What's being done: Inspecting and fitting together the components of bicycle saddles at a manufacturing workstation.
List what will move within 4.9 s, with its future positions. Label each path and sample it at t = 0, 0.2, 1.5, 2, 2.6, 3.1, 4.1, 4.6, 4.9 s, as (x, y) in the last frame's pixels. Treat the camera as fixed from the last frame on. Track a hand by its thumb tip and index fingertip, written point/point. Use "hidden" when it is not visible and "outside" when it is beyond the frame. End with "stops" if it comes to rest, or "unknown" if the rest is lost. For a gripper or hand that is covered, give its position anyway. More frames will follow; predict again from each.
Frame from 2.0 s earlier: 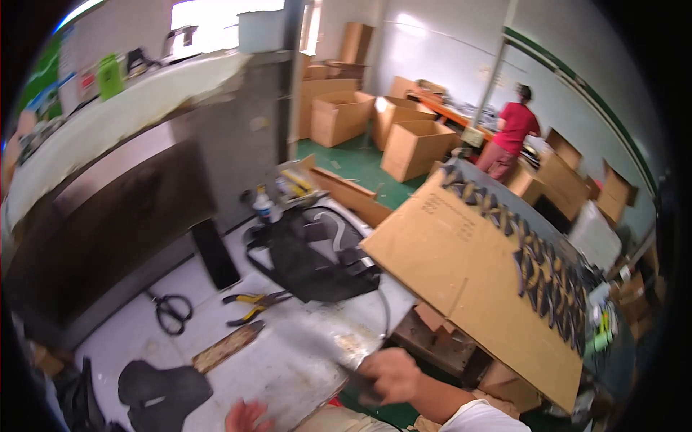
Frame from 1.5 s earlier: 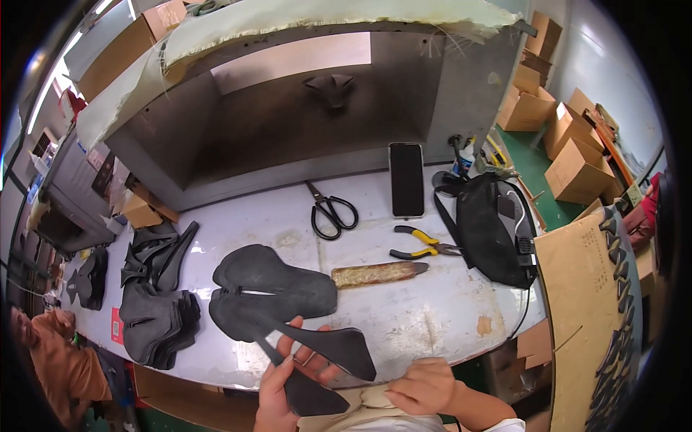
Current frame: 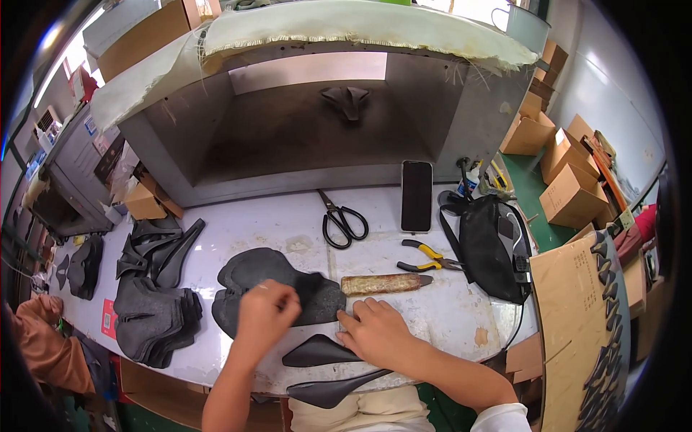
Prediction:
black V-shaped saddle padding: (330, 369) (330, 369) (330, 369) (330, 369) (330, 369) (330, 369) (398, 373) (408, 378) (431, 385)
black slotted saddle cover: (270, 289) (185, 291) (383, 400) (357, 378) (346, 366) (343, 365) (337, 404) (348, 377) (378, 408)
left hand: (290, 299)/(287, 297) (142, 302)/(145, 284) (332, 418)/(300, 374) (321, 403)/(300, 367) (320, 396)/(291, 334) (315, 393)/(280, 334) (309, 423)/(301, 412) (332, 404)/(337, 395) (322, 393)/(323, 389)
right hand: (342, 335)/(343, 316) (341, 335)/(343, 316) (453, 414)/(462, 405) (426, 369)/(435, 366) (408, 364)/(417, 361) (401, 362)/(411, 356) (434, 346)/(380, 351) (415, 392)/(426, 364) (434, 387)/(439, 356)

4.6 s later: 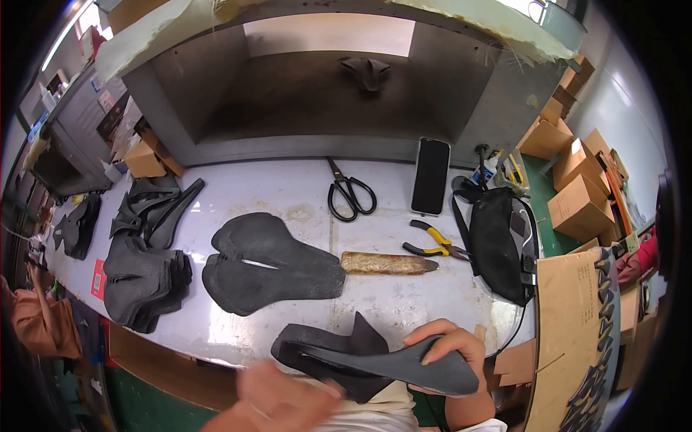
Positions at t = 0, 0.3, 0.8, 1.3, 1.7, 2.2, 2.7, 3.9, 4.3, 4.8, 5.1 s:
black V-shaped saddle padding: (400, 367) (415, 378) (441, 356) (453, 350) (459, 363) (449, 370) (440, 369) (431, 359) (391, 358) (393, 362) (392, 366)
black slotted saddle cover: (341, 362) (371, 399) (412, 397) (459, 384) (456, 385) (451, 366) (443, 357) (439, 352) (398, 346) (409, 347) (407, 358)
left hand: (320, 388)/(326, 380) (310, 375)/(313, 370) (340, 378)/(349, 375) (352, 383)/(356, 381) (356, 391)/(360, 385) (352, 394)/(355, 390) (347, 398)/(363, 377) (354, 401)/(364, 383) (357, 352)/(338, 312) (361, 357)/(336, 320) (357, 366)/(336, 320)
right hand: (409, 386)/(425, 357) (431, 383)/(441, 350) (391, 395)/(396, 390) (377, 400)/(377, 388) (386, 402)/(387, 388) (378, 394)/(374, 381) (387, 369)/(385, 368) (394, 375)/(380, 378) (377, 390)/(364, 387) (389, 401)/(376, 398) (404, 381)/(391, 379)

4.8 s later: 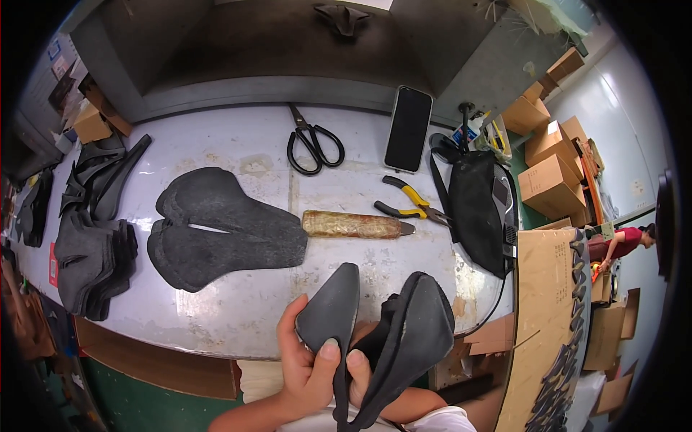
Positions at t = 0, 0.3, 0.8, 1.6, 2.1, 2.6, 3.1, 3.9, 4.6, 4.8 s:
black V-shaped saddle padding: (368, 343) (367, 350) (344, 374) (351, 384) (346, 393) (343, 404) (355, 374) (383, 337) (337, 390) (366, 386)
black slotted saddle cover: (387, 329) (387, 344) (374, 386) (379, 393) (353, 414) (347, 423) (362, 353) (370, 350) (354, 368) (378, 378)
left hand: (332, 343)/(299, 297) (328, 355)/(298, 300) (314, 378)/(311, 323) (320, 391)/(320, 336) (337, 394)/(356, 347) (342, 405)/(352, 378) (339, 385)/(315, 324) (164, 376)/(207, 388) (331, 392)/(327, 322) (334, 396)/(347, 345)
right hand: (367, 393)/(352, 387) (384, 370)/(368, 367) (361, 383)/(367, 366) (372, 375)/(373, 369) (350, 392)/(358, 386) (348, 412)/(364, 396) (355, 377)/(389, 314) (399, 338)/(383, 342) (348, 370)/(336, 369) (402, 364)/(374, 372)

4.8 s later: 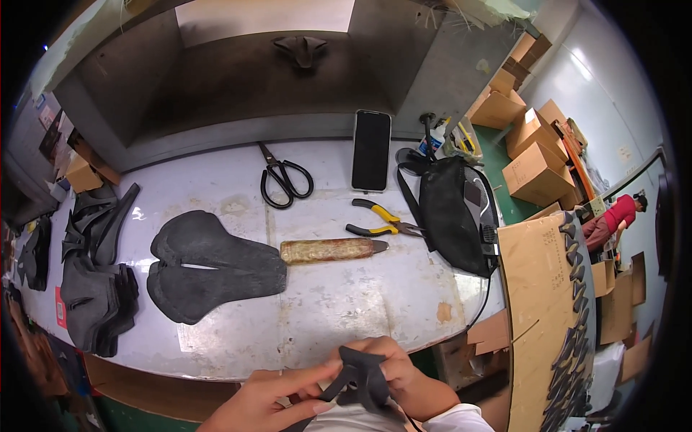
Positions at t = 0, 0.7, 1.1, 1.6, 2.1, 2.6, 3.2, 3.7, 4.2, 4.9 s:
black V-shaped saddle padding: (351, 394) (335, 404) (348, 409) (351, 406) (349, 397) (347, 403) (356, 378) (352, 374) (358, 381) (341, 354)
black slotted saddle cover: (362, 387) (345, 396) (355, 404) (346, 411) (344, 407) (342, 410) (359, 393) (350, 394) (353, 401) (339, 359)
left hand: (323, 406)/(327, 358) (316, 415)/(334, 382) (330, 416)/(345, 389) (323, 411)/(332, 373) (318, 405)/(326, 373) (324, 409)/(332, 381) (315, 403)/(315, 367) (320, 399)/(318, 364) (324, 406)/(325, 370) (318, 383)/(298, 341)
right hand: (384, 372)/(359, 381) (347, 391)/(340, 381) (347, 391)/(347, 385) (350, 389)/(353, 379) (332, 408)/(327, 390) (341, 385)/(329, 385) (355, 407)/(333, 394) (334, 403)/(306, 386) (343, 402)/(312, 391) (328, 406)/(304, 358)

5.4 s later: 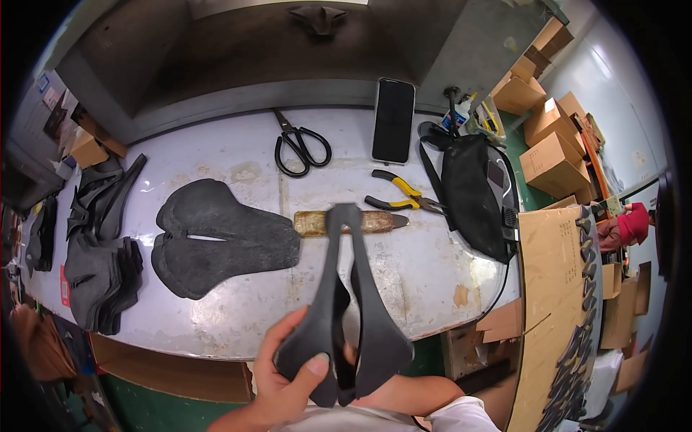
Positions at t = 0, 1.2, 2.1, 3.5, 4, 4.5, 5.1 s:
black V-shaped saddle padding: (344, 324) (284, 285) (229, 336) (253, 368) (267, 377) (262, 383) (283, 365)
black slotted saddle cover: (344, 329) (278, 286) (235, 336) (265, 358) (301, 368) (302, 379) (286, 359)
left hand: (324, 360)/(304, 314) (280, 322)/(238, 282) (280, 340)/(284, 317) outside/(177, 423) (184, 417)/(193, 394) (276, 378)/(290, 335) (247, 339)/(276, 316)
right hand: (335, 342)/(319, 340) outside/(310, 361) (335, 402)/(337, 365) (311, 347)/(312, 360) (314, 373)/(313, 371) (332, 362)/(318, 372) (325, 352)/(307, 342)

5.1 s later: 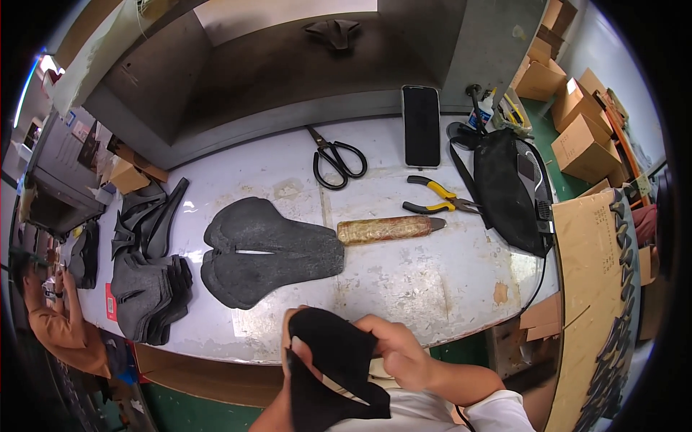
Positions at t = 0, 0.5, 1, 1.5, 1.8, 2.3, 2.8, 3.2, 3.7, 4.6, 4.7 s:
black V-shaped saddle padding: (330, 367) (328, 391) (346, 394) (324, 372) (336, 368) (309, 321) (278, 363) (286, 324) (378, 372) (385, 374) (382, 382)
black slotted saddle cover: (333, 362) (333, 386) (350, 388) (329, 367) (339, 364) (314, 316) (281, 358) (290, 319) (378, 372) (385, 374) (382, 380)
left hand: (296, 343)/(323, 322) (326, 352)/(341, 321) (342, 372)/(348, 351) (325, 345)/(336, 345) (287, 342)/(327, 324) (356, 376)/(363, 344) (335, 362)/(302, 317) (315, 351)/(311, 313) (345, 338)/(351, 349) (359, 330)/(364, 329) (360, 332)/(367, 331)
right hand: (370, 353)/(353, 345) (346, 336)/(355, 336) (355, 329)/(361, 331) (370, 373)/(381, 388) (381, 372)/(376, 392) (376, 354)/(388, 351) (359, 354)/(378, 341) (378, 354)/(389, 317) (366, 338)/(370, 309) (375, 334)/(389, 340) (380, 328)/(388, 341)

